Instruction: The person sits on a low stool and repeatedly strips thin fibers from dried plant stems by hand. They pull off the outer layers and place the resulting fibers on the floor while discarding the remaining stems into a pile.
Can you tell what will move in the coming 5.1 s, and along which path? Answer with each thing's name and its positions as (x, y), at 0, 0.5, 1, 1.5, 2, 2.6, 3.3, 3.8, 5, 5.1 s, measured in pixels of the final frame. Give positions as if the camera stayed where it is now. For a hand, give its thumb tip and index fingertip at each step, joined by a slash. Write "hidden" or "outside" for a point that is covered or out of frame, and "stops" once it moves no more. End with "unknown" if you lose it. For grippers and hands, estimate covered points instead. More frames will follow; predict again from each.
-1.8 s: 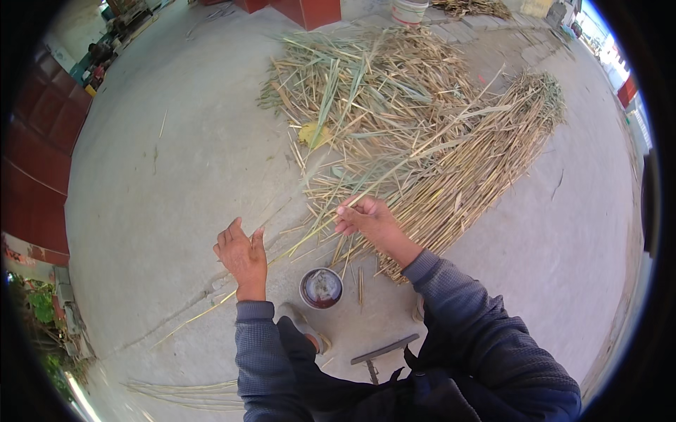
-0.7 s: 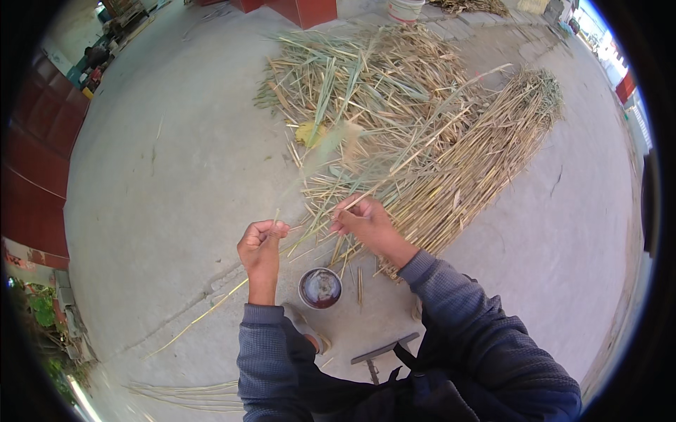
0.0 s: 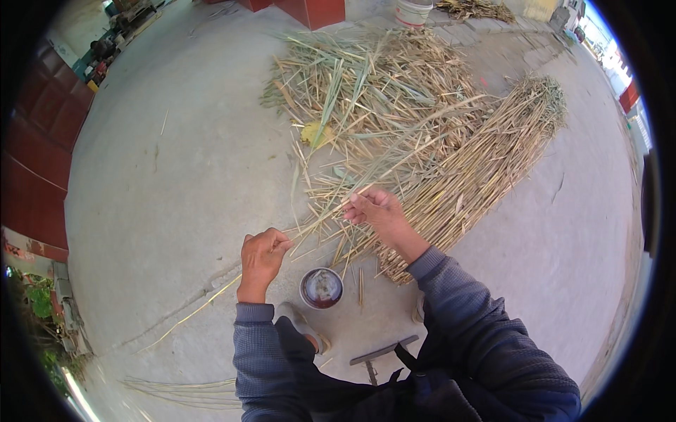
long thin reed stem with green leaves: (301, 236) (297, 248) (291, 260) (275, 253) (266, 261) (250, 275) (249, 275) (243, 285) (236, 288) (225, 296)
left hand: (291, 244)/(284, 245) (319, 238)/(314, 235) (227, 224)/(227, 226) (317, 234)/(311, 232) (320, 232)/(314, 228) (264, 223)/(250, 218) (264, 227)/(255, 228) (300, 246)/(295, 246) (301, 254)/(297, 252) (293, 253)/(286, 254)
right hand: (353, 195)/(349, 200) (347, 208)/(341, 206) (353, 205)/(350, 204) (341, 209)/(337, 209) (336, 212)/(333, 214) (339, 212)/(334, 216) (342, 210)/(338, 212) (346, 201)/(344, 208) (345, 209)/(342, 213) (354, 203)/(350, 207)

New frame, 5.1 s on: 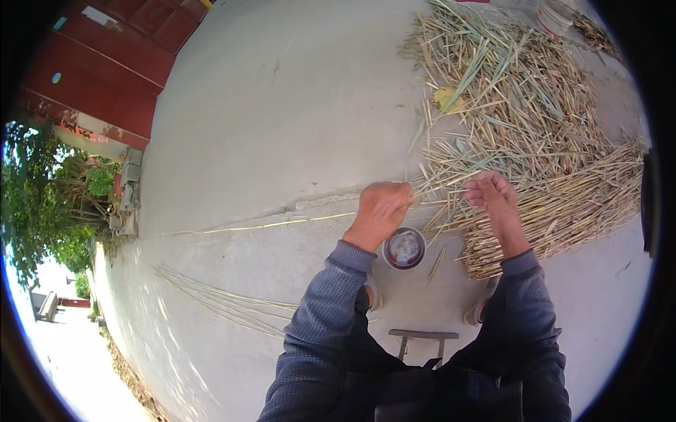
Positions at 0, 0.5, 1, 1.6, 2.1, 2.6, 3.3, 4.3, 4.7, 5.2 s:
long thin reed stem with green leaves: (322, 217) (263, 272) (242, 324) hidden hidden hidden hidden hidden hidden hidden
long yellow dried reed stem: hidden hidden hidden hidden hidden hidden (535, 219) (502, 184) (494, 188) (494, 189)
left hand: (409, 200)/(402, 198) (308, 267)/(302, 267) (297, 343)/(291, 336) (401, 232)/(392, 227) (402, 265)/(400, 256) (403, 258)/(403, 258) (405, 252)/(403, 253) (396, 197)/(392, 190) (427, 198)/(421, 193) (428, 192)/(420, 188)
right hand: (482, 176)/(475, 179) (470, 192)/(467, 195) (465, 230)/(469, 230) (465, 260)/(467, 261) (422, 243)/(423, 243) (496, 198)/(499, 196) (528, 214)/(528, 220) (485, 180)/(480, 181) (471, 183)/(467, 186) (468, 188)/(463, 188)

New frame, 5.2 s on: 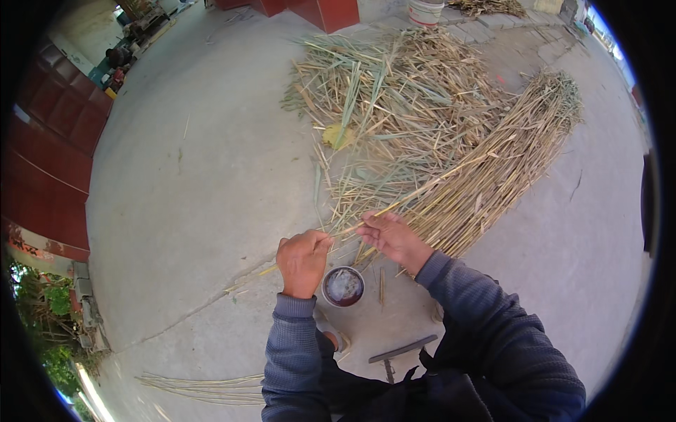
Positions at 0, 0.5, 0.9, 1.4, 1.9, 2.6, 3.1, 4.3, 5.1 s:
long yellow dried reed stem: (391, 208) (380, 211) (379, 204) (361, 210) (355, 214) (355, 221) (353, 219) (367, 203) (373, 200)
left hand: (326, 239)/(318, 238) (296, 230)/(287, 225) (284, 231)/(277, 229) (301, 241)/(292, 242) (315, 241)/(307, 239) (232, 229)/(225, 231) (308, 247)/(301, 248) (317, 244)/(316, 242) (284, 228)/(270, 222)
right hand: (368, 216)/(364, 218) (358, 218)/(356, 225) (365, 205)/(361, 210) (366, 202)/(363, 208) (363, 202)/(360, 213) (362, 209)/(358, 217) (360, 207)/(357, 215) (362, 202)/(359, 204) (372, 198)/(368, 200)

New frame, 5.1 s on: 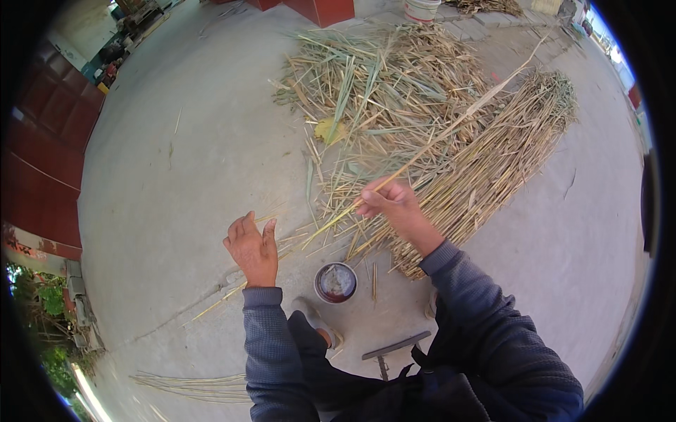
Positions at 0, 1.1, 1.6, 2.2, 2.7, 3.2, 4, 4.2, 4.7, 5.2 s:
long yellow dried reed stem: (367, 195) (368, 195) (368, 194) (363, 196) (356, 203) (347, 214) (345, 216) (339, 219) (330, 225) (320, 229)
left hand: (275, 224)/(261, 218) (335, 234)/(331, 228) (326, 233)/(322, 229) (301, 222)/(289, 218) (308, 246)/(301, 244) (334, 232)/(329, 230) (273, 224)/(259, 220) (325, 238)/(318, 233) (326, 236)/(320, 234) (325, 232)/(322, 230)
right hand: (365, 193)/(362, 195) (357, 201)/(356, 202) (379, 180)/(375, 183) (359, 196)/(356, 197) (376, 182)/(373, 183) (355, 203)/(353, 203) (357, 201)/(355, 203) (352, 204)/(348, 207) (350, 211)/(346, 207) (354, 205)/(353, 207)

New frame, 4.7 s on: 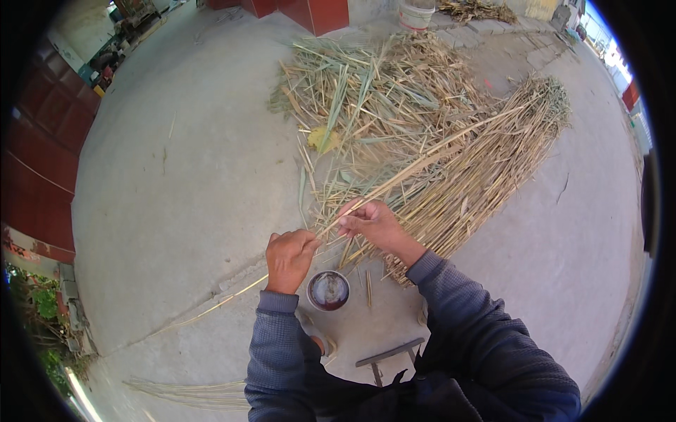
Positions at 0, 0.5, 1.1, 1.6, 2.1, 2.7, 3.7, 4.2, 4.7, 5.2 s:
long yellow dried reed stem: (322, 233) (312, 237) (303, 245) (292, 243) (290, 254) (272, 280) (272, 285) (267, 289) (238, 301) (229, 313)
left hand: (318, 244)/(312, 242) (317, 240)/(314, 238) (263, 227)/(250, 225) (295, 248)/(288, 246) (274, 227)/(268, 225) (302, 257)/(297, 255) (277, 236)/(265, 233) (319, 243)/(313, 243) (280, 264)/(274, 266) (274, 297)/(270, 295)
right hand: (342, 219)/(338, 216) (346, 213)/(345, 215) (350, 210)/(348, 209) (354, 199)/(352, 199) (346, 210)/(345, 210) (352, 203)/(351, 206) (350, 209)/(348, 207) (338, 213)/(339, 216) (327, 232)/(328, 235) (335, 301)/(336, 297)

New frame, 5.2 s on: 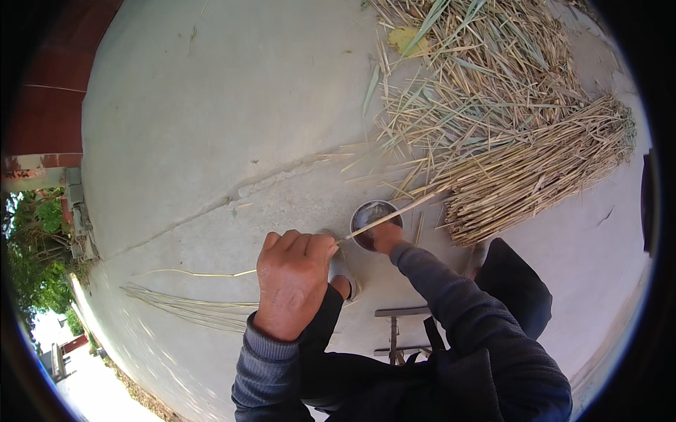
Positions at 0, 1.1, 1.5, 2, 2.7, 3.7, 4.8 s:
long yellow dried reed stem: (259, 270) (273, 262) (263, 277) (262, 286) (245, 298) (216, 278) hidden
left hand: (333, 251)/(329, 250) (363, 220)/(352, 221) (349, 228)/(338, 226) (353, 235)/(342, 231) (351, 248)/(345, 242) (263, 255)/(255, 255) (409, 258)/(409, 235)
right hand: (374, 235)/(375, 231) (412, 186)/(407, 191) (399, 195)/(394, 194) (399, 203)/(396, 202) (409, 229)/(402, 215) (465, 196)/(464, 183) (472, 198)/(474, 195)

